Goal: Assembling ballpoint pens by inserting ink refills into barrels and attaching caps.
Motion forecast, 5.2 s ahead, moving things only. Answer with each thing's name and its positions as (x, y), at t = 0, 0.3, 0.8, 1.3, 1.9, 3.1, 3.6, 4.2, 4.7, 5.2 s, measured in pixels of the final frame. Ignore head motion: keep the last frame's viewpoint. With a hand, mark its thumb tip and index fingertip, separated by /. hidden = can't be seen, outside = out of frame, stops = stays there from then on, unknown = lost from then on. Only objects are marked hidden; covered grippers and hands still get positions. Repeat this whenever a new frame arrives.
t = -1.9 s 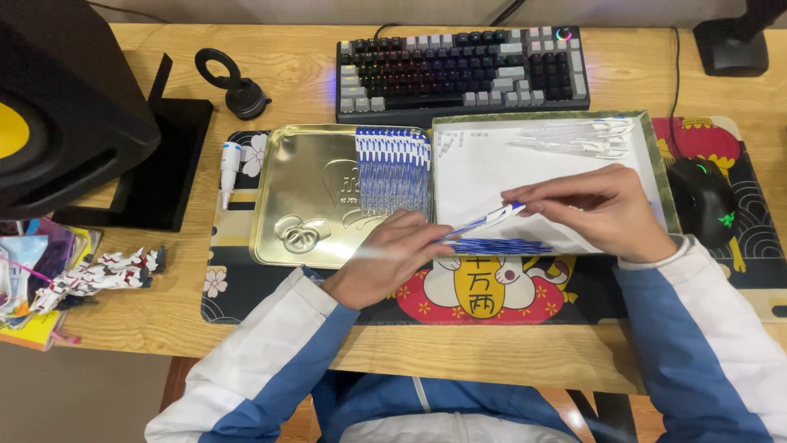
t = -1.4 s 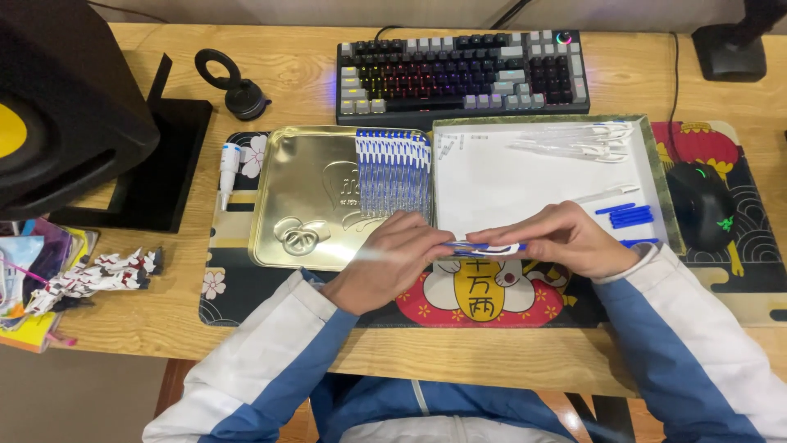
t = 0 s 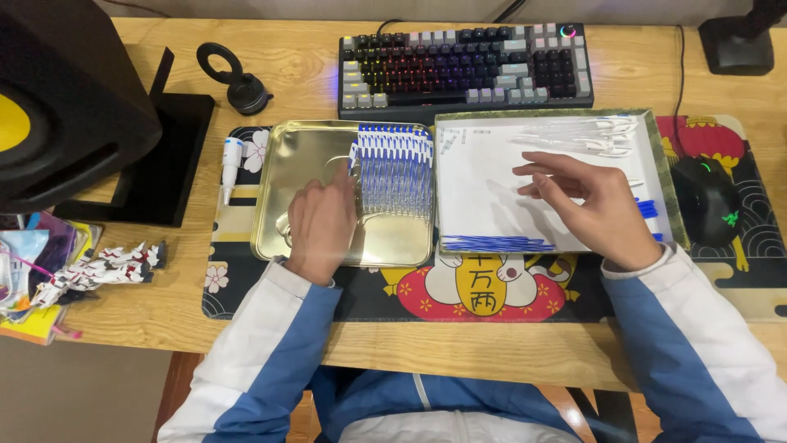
assembled blue and white pen: (353, 162) (357, 167) (358, 159) (357, 145) (357, 162) stops
clear pen barrel with white clip: hidden hidden hidden hidden (584, 198) (476, 226) (487, 217) (485, 217) (483, 215) (478, 207)
left hand: (343, 185)/(342, 170) (356, 182)/(349, 187) (368, 175)/(355, 159) (378, 170)/(354, 146) (378, 164)/(357, 148) (448, 233)/(458, 224) (443, 226)/(452, 215) (444, 224)/(450, 213) (441, 223)/(449, 213) (434, 220)/(444, 207)
right hand: (537, 180)/(523, 160) (538, 182)/(525, 171) (571, 183)/(571, 171) (573, 185)/(572, 176) (582, 207)/(581, 192) (464, 228)/(459, 225) (491, 176)/(487, 151) (477, 174)/(476, 141) (493, 163)/(487, 146) (513, 203)/(509, 187)

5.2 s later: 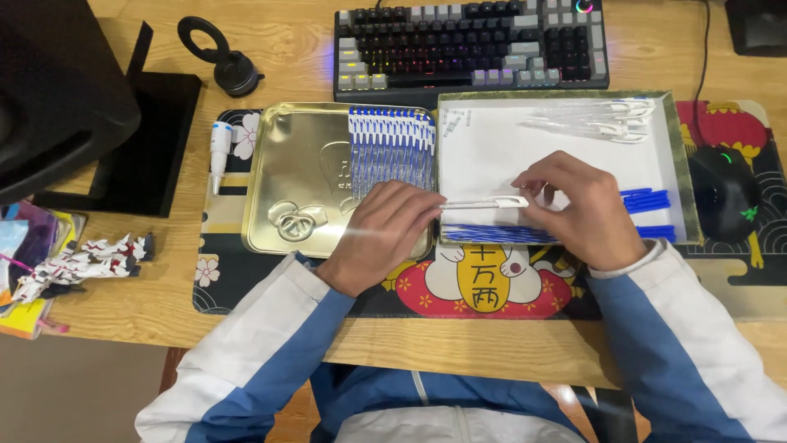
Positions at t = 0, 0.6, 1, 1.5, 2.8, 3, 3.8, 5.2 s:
clear pen barrel with white clip: (483, 203) (474, 193) (478, 197) (480, 198) (468, 184) (468, 185) (473, 194) (472, 193)
thin blue ink refill: hidden hidden hidden (496, 228) (601, 177) (596, 180) (516, 191) (464, 195)
left hand: (435, 215)/(445, 201) (430, 210)/(433, 194) (434, 212)/(443, 198) (434, 213)/(443, 199) (423, 202)/(426, 186) (423, 202)/(427, 186) (430, 211)/(435, 196) (433, 212)/(434, 194)
right hand: (519, 196)/(515, 179) (521, 192)/(514, 184) (493, 232)/(484, 176) (485, 233)/(479, 215) (589, 184)/(568, 186) (583, 185)/(561, 188) (524, 229)/(509, 157) (636, 218)/(627, 210)

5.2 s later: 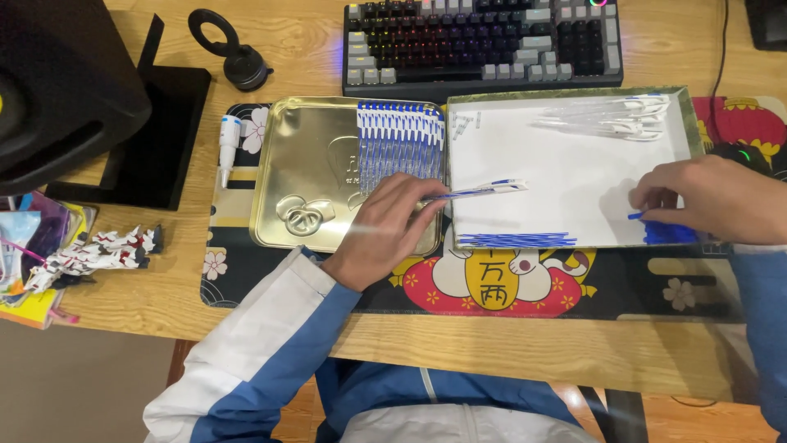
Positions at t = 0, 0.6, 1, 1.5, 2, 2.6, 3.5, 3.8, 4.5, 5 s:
clear pen barrel with white clip: (482, 190) (482, 188) (487, 193) (485, 196) (488, 195) (494, 194) (490, 199) (487, 205) (492, 204) (497, 209)
thin blue ink refill: (473, 192) (473, 190) (474, 195) (475, 197) (477, 198) (485, 196) (481, 200) (480, 204) (483, 203) (488, 209)
blue pen plunger cap: (642, 215) (583, 188) (541, 190) (570, 195) (569, 191) (566, 186) (561, 195) (560, 199) (562, 197) (561, 207)
left hand: (442, 209)/(444, 190) (442, 209)/(443, 189) (440, 209)/(442, 190) (442, 209)/(443, 193) (446, 215)/(447, 196) (433, 210)/(453, 188) (431, 209)/(449, 189) (433, 208)/(448, 190) (438, 208)/(450, 191) (447, 215)/(454, 207)
right hand: (649, 219)/(641, 211) (583, 174)/(575, 170) (538, 198)/(539, 183) (534, 207)/(537, 198) (540, 190)/(536, 184) (539, 189)/(533, 185) (535, 199)/(528, 191) (533, 203)/(524, 200) (538, 202)/(528, 199) (528, 219)/(516, 197)

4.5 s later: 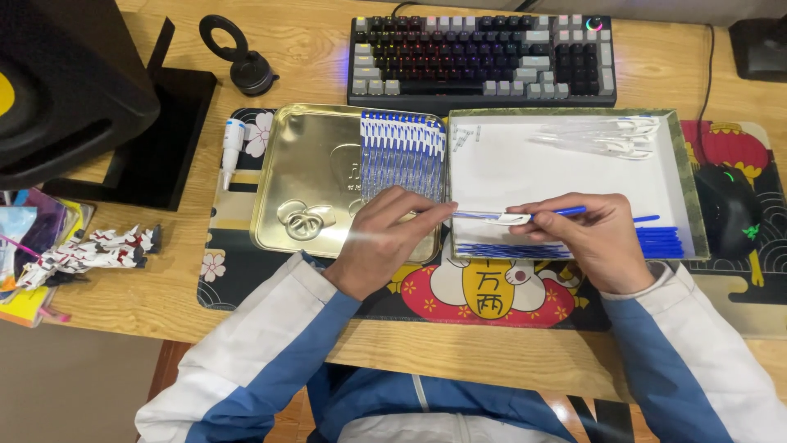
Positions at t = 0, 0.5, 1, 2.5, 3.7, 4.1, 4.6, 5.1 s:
clear pen barrel with white clip: (491, 217) (495, 222) (491, 230) (445, 194) (358, 153) (360, 150) (358, 143) (358, 143)
thin blue ink refill: (482, 215) (487, 222) (484, 228) (445, 198) hidden hidden hidden hidden
blue pen plunger cap: (558, 213) (557, 222) (512, 231) (469, 169) (356, 127) stops
left hand: (438, 218)/(451, 203) (447, 227)/(455, 218) (448, 229)/(457, 219) (437, 226)/(444, 193) (362, 156)/(357, 131) (366, 150)/(358, 127) stops
right hand: (535, 217)/(525, 213) (525, 233)/(514, 211) (541, 237)/(515, 228) (555, 216)/(500, 199) (594, 179)/(586, 169) (592, 186)/(596, 156) stops

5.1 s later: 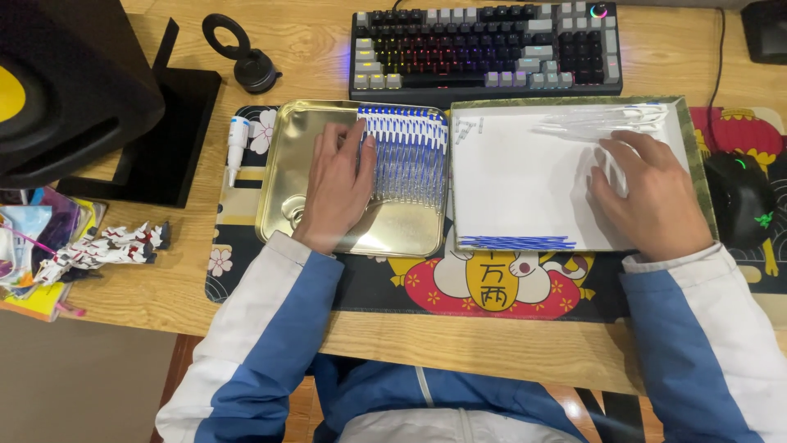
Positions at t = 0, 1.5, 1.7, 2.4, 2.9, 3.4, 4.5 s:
clear pen barrel with white clip: (596, 135) (530, 173) (467, 185) (446, 164) (448, 168) (443, 167) (281, 127)
left hand: (371, 141)/(364, 118) (377, 153)/(390, 131) (420, 182)/(428, 151) (419, 183)/(430, 165) (422, 184)/(432, 168) (418, 184)/(426, 167) (268, 140)/(276, 148)
right hand: (598, 171)/(602, 142) (547, 183)/(547, 173) (491, 200)/(491, 185) (473, 177)/(467, 144) (457, 199)/(453, 156) (487, 175)/(478, 170) (482, 179)/(473, 171)

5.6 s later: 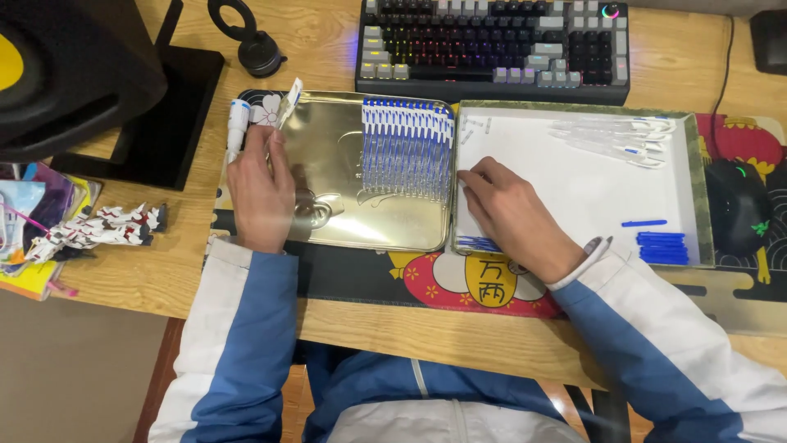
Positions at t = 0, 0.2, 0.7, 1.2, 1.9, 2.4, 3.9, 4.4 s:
clear pen barrel with white clip: (282, 116) (284, 117) (311, 116) (471, 190) (471, 187) (471, 186) (458, 187) (464, 193)
small metal spring: hidden (462, 184) (473, 187) (518, 180) (508, 190) (510, 187) hidden hidden
left hand: (272, 136)/(280, 140) (274, 137)/(281, 140) (297, 137)/(304, 139) (440, 195)/(456, 181) (431, 193)/(449, 180) (431, 194)/(450, 179) (440, 203)/(449, 188) (439, 201)/(450, 189)
right hand: (464, 188)/(459, 178) (463, 188)/(459, 178) (479, 191)/(480, 182) (525, 195)/(523, 176) (518, 199)/(510, 185) (520, 195)/(514, 181) (525, 221)/(516, 212) (511, 250)/(496, 245)

